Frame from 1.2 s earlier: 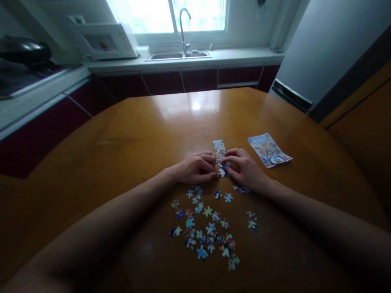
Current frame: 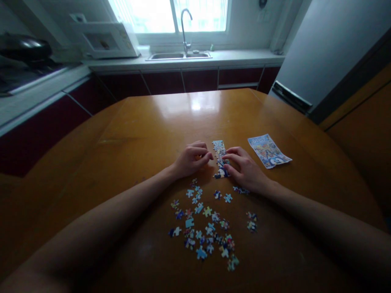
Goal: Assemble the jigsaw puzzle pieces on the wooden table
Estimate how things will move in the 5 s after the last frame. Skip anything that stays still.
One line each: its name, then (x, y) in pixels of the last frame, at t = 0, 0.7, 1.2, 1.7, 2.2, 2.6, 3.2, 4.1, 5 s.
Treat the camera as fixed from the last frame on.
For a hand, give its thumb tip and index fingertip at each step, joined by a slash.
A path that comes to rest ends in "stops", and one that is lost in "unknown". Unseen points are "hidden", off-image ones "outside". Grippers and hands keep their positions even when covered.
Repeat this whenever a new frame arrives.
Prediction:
light blue jigsaw piece: (201, 253) (201, 253) (201, 253) (201, 253) (201, 253) (202, 258) (200, 256) (219, 168) (217, 172)
left hand: (212, 154)/(212, 162) (212, 155)/(213, 162) (213, 155)/(213, 162) (213, 157)/(213, 163) (213, 157)/(214, 163) (213, 157)/(213, 164) (214, 158)/(213, 164) (217, 168)/(219, 166) (217, 170)/(218, 168)
right hand: (225, 165)/(221, 160) (226, 165)/(222, 161) (227, 165)/(222, 160) (234, 159)/(227, 157) (202, 252)/(203, 247) (202, 257)/(202, 249) (202, 252)/(208, 253) (220, 168)/(220, 169) (224, 175)/(220, 183)

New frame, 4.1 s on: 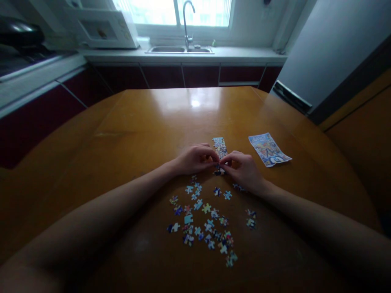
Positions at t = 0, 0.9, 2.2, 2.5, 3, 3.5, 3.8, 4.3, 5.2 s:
left hand: (218, 165)/(219, 163) (217, 167)/(218, 165) (218, 170)/(219, 172) (218, 171)/(216, 174) (218, 168)/(212, 175) (218, 164)/(213, 172) (218, 168)/(211, 176) (218, 168)/(210, 176) (217, 168)/(205, 175)
right hand: (220, 165)/(220, 166) (224, 172)/(220, 180) (224, 174)/(220, 181) (223, 173)/(221, 181) (223, 174)/(220, 181) (223, 174)/(218, 180) (223, 175)/(219, 181) (225, 172)/(217, 173) (224, 171)/(217, 173)

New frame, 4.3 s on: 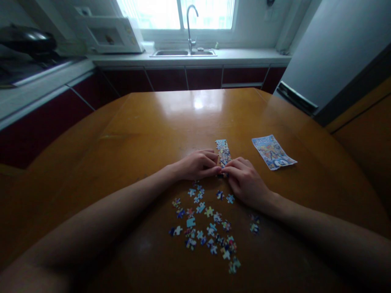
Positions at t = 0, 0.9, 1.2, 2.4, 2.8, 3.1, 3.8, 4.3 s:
left hand: (221, 171)/(212, 178) (220, 170)/(208, 178) (220, 170)/(209, 178) (219, 159)/(211, 171) (217, 154)/(212, 166) (213, 149)/(209, 161) (216, 154)/(203, 165) (219, 158)/(207, 169)
right hand: (227, 175)/(220, 176) (227, 174)/(219, 176) (227, 174)/(220, 176) (227, 170)/(223, 163) (232, 164)/(226, 158) (240, 156)/(233, 153) (240, 155)/(233, 155) (239, 155)/(232, 156)

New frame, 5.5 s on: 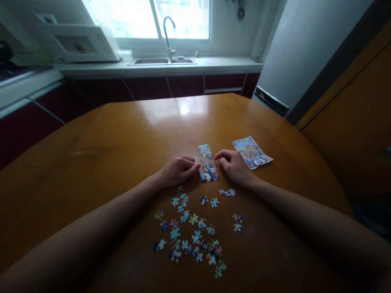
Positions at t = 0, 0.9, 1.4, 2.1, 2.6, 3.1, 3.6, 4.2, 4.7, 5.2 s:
left hand: (202, 166)/(193, 177) (198, 160)/(186, 172) (199, 162)/(186, 172) (199, 162)/(186, 172) (199, 162)/(188, 172) (215, 232)/(209, 231) (213, 230)/(214, 233) (217, 231)/(215, 234) (216, 227)/(222, 236) (217, 224)/(225, 231)
right hand: (221, 160)/(215, 161) (220, 160)/(215, 162) (221, 160)/(214, 161) (219, 185)/(216, 188) (226, 158)/(220, 156) (224, 159)/(219, 158) (223, 160)/(219, 160) stops

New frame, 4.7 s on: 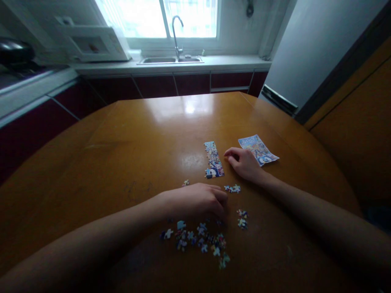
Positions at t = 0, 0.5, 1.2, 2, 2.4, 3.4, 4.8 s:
left hand: (220, 220)/(226, 229) (222, 217)/(229, 225) (222, 215)/(227, 225) (223, 210)/(223, 213) (192, 142)/(193, 144) (195, 146)/(195, 149) (197, 147)/(191, 154)

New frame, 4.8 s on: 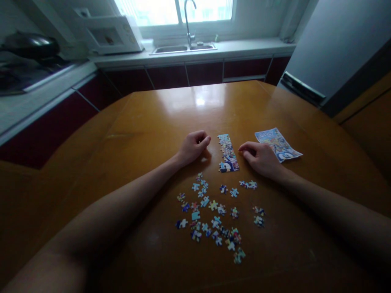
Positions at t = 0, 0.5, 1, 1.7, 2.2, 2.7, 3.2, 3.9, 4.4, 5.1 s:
right hand: (243, 153)/(239, 153) (243, 152)/(239, 153) (243, 153)/(239, 154) (244, 153)/(239, 153) (243, 152)/(239, 153) (244, 153)/(239, 153) (243, 153)/(239, 153) (243, 152)/(239, 153) (243, 167)/(243, 171) (245, 185)/(245, 190)

